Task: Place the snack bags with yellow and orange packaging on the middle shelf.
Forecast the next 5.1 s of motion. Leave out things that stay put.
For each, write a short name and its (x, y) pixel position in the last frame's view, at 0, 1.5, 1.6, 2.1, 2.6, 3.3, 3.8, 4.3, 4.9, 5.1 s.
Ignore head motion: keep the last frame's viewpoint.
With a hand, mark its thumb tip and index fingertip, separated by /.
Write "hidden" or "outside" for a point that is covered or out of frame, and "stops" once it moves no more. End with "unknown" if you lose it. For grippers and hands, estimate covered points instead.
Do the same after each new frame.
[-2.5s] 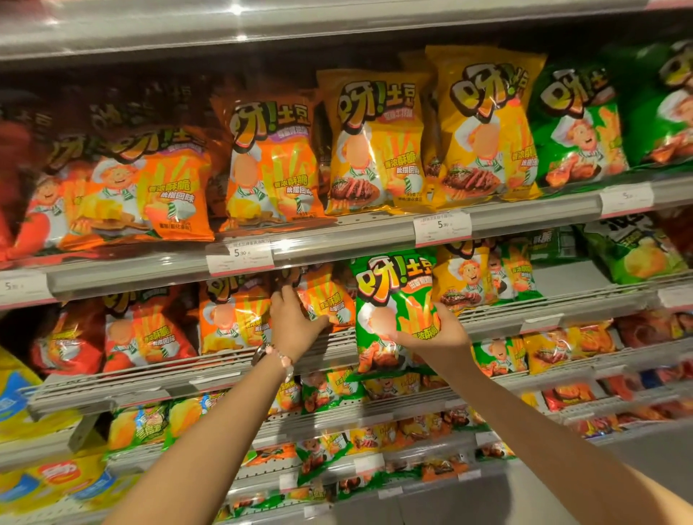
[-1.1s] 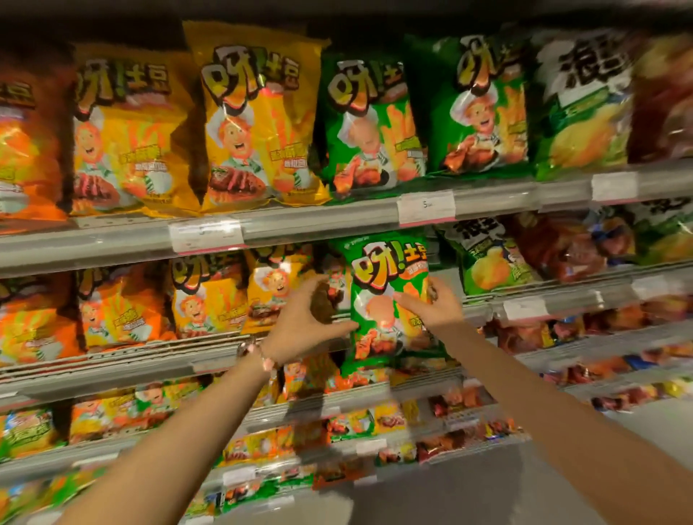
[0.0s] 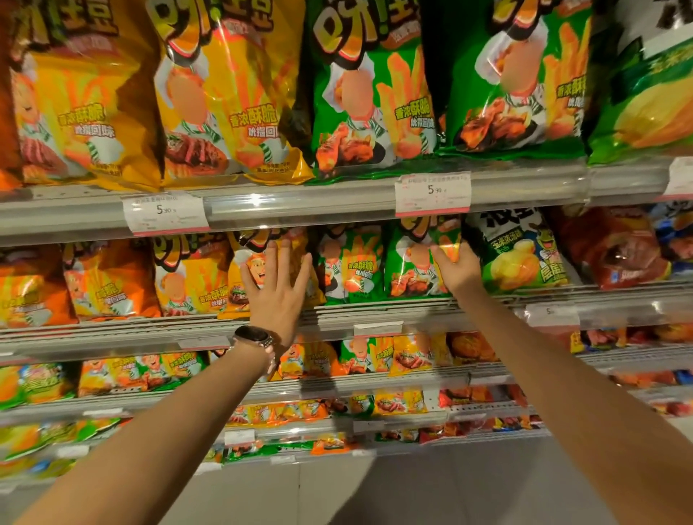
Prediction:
green potato stick bag: (424, 255) (446, 243) stops
orange potato stick bag: (309, 359) (309, 359) (309, 359) (311, 354) (316, 353) (286, 383) (278, 384) (241, 393) (216, 390) (218, 386)
yellow potato stick bag: (420, 352) (420, 352) (420, 352) (421, 349) (421, 346) (359, 367) (360, 364) (333, 368) (297, 353) (295, 355)
left hand: (273, 304)/(301, 250) (327, 389)/(338, 344) (339, 389)/(340, 342) (333, 357)/(279, 341) (333, 350)/(280, 335) (302, 409)/(248, 377) (284, 421)/(245, 373) (255, 425)/(209, 395) (242, 418)/(181, 400) (246, 415)/(185, 394)
right hand: (432, 250)/(440, 257) (407, 348)/(441, 323) (408, 347)/(448, 323) (414, 346)/(430, 332) (419, 339)/(428, 332) (352, 373)/(370, 366) (340, 372)/(363, 368) (315, 375)/(339, 368) (288, 352)/(312, 343) (286, 355)/(314, 339)

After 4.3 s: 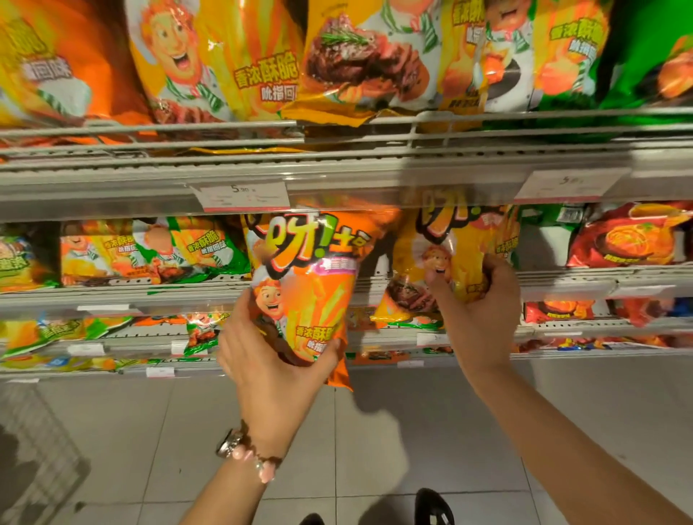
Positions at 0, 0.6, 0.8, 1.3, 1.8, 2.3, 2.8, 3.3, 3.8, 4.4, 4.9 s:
orange potato stick bag: (310, 287) (267, 282) (271, 277) (267, 278) (286, 284) (287, 285) (266, 286) (200, 276) (193, 248) (202, 240) (179, 240)
yellow potato stick bag: (444, 260) (368, 241) (370, 243) (384, 234) stops
green potato stick bag: (189, 249) (189, 249) (189, 249) (189, 249) (191, 244) (195, 242) (146, 258) (4, 311) (4, 312) (24, 306) (191, 307)
left hand: (340, 338)/(256, 289) (306, 325)/(210, 295) (313, 321)/(216, 286) (291, 329)/(213, 278) (200, 254)/(127, 234) (199, 243)/(157, 234) (143, 259)/(103, 243) (19, 350)/outside (9, 347)/outside (11, 350)/outside (171, 366)/(147, 329)
right hand: (427, 267)/(460, 259) (364, 236)/(398, 226) (368, 237)/(407, 217) (252, 301)/(291, 260) (280, 303)/(290, 275) (276, 305)/(290, 273) (246, 300)/(273, 268) (183, 278)/(188, 266) (171, 230)/(175, 227) (179, 222)/(205, 214) (143, 336)/(210, 273)

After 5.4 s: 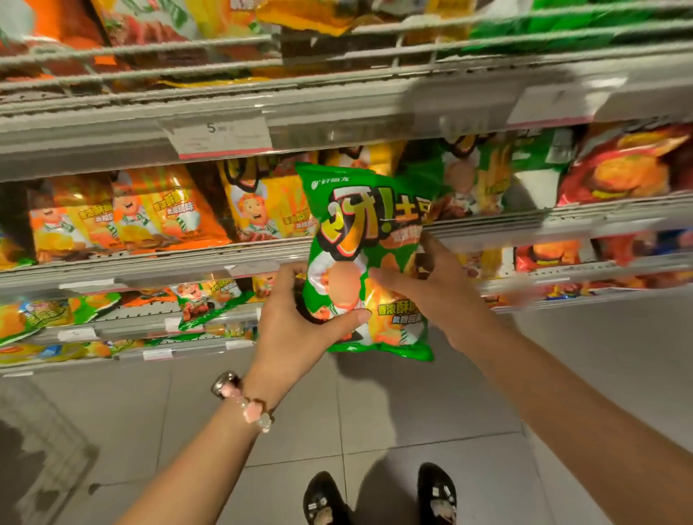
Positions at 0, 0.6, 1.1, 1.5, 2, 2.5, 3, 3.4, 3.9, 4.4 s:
green potato stick bag: (370, 260) (532, 195) (525, 171) (547, 147) (577, 80) (564, 85) stops
yellow potato stick bag: (470, 265) (470, 265) (470, 265) (470, 265) (470, 265) (470, 265) (469, 244) (471, 246) (463, 258) (437, 260)
left hand: (369, 318)/(328, 275) (415, 267)/(393, 173) (388, 258)/(396, 186) (406, 251)/(401, 202) (402, 245)/(404, 200) (412, 309)/(424, 300) (391, 289)/(420, 255) (391, 291)/(418, 254) (383, 288)/(356, 256) (367, 280)/(323, 254)
right hand: (371, 272)/(388, 244) (580, 168)/(597, 151) (586, 136)/(596, 124) (502, 203)/(554, 140) (508, 201)/(554, 154) (481, 271)/(483, 260) (467, 268)/(499, 237) (474, 264)/(478, 256) (464, 285)/(470, 279) (439, 295)/(448, 283)

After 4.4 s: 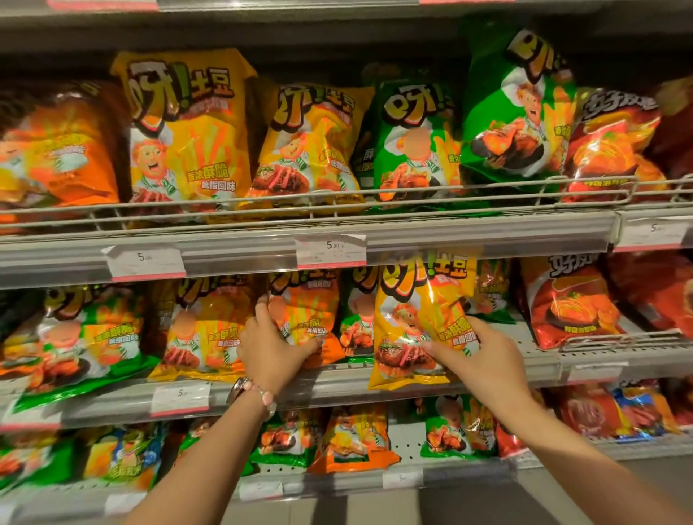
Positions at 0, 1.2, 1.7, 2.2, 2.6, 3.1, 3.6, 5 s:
yellow potato stick bag: (422, 319) (305, 315) stops
orange potato stick bag: (306, 316) (195, 338) (201, 335) (188, 334) (167, 337) (119, 335) (134, 320) (127, 315)
green potato stick bag: (89, 341) (89, 341) (89, 341) (101, 331) (92, 331) outside outside (366, 333)
left hand: (323, 339)/(266, 299) (228, 362)/(168, 322) (209, 373)/(179, 317) (96, 333)/(29, 333) (80, 334)/(41, 336) outside outside (276, 326)/(282, 318)
right hand: (423, 341)/(435, 326) (286, 317)/(326, 289) (199, 339)/(239, 300) (190, 324)/(225, 295) (161, 329)/(204, 300) (104, 331)/(166, 297) (107, 330)/(153, 320) (353, 321)/(359, 301)

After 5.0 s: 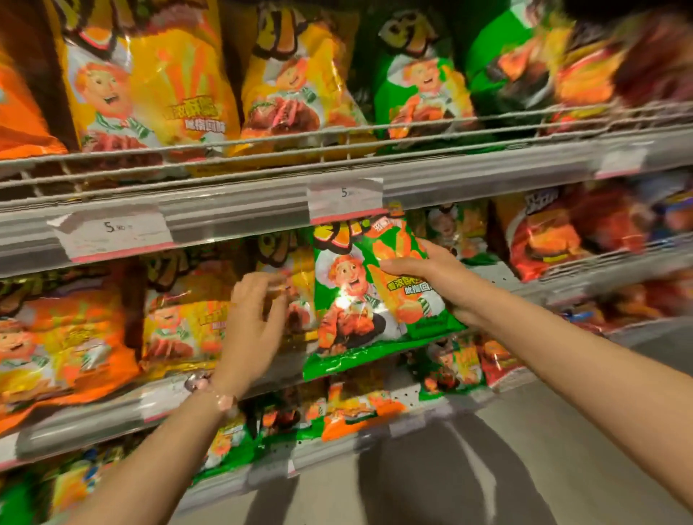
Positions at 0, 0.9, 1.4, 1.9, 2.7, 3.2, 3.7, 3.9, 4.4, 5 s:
green potato stick bag: (374, 290) (445, 248) (443, 235) (452, 225) (452, 225) (452, 225) hidden hidden hidden hidden
orange potato stick bag: (360, 403) (360, 403) (360, 403) (360, 403) (364, 394) (320, 421) (115, 511) outside outside outside
green corn snack bag with turtle mascot: (96, 473) (96, 473) (96, 473) (96, 473) (96, 473) (96, 473) (96, 473) (102, 469) (116, 461) (189, 434)
left hand: (289, 293)/(289, 285) (397, 331)/(349, 262) (397, 333)/(356, 261) (398, 407)/(403, 379) (362, 421)/(344, 389) (313, 418)/(313, 412) (133, 488)/(147, 462) outside/(67, 504) outside (18, 523)/(22, 498)
right hand: (380, 272)/(378, 253) (469, 242)/(468, 221) (476, 240)/(480, 218) (477, 330)/(471, 316) (361, 394)/(376, 376) (328, 421)/(345, 377) (149, 506)/(192, 424) (131, 464)/(151, 439) (97, 466)/(152, 433) (186, 403)/(208, 377)

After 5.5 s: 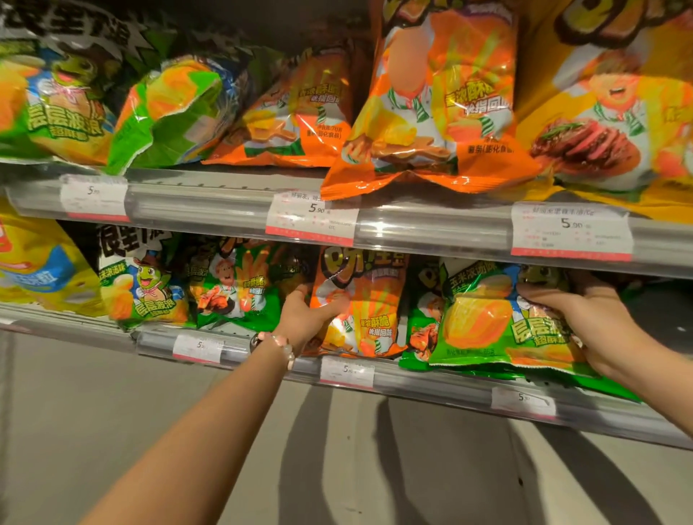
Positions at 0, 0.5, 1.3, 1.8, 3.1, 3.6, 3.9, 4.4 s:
green corn snack bag with turtle mascot: (507, 316) (486, 313) (413, 322) (259, 296) hidden (249, 293) stops
green potato stick bag: (236, 284) (231, 281) (243, 278) (139, 290) (255, 304) (409, 347) (571, 376) outside
left hand: (349, 303)/(325, 289) (291, 297)/(240, 279) (246, 312)/(220, 273) (134, 350)/(102, 303) (213, 307)/(213, 289) (394, 329)/(390, 295) (621, 376)/(554, 315) outside
right hand: (513, 291)/(523, 270) (499, 295)/(504, 273) (420, 307)/(439, 291) (255, 284)/(297, 276) (254, 288)/(279, 270) (452, 325)/(440, 303) (639, 363)/(596, 336) outside

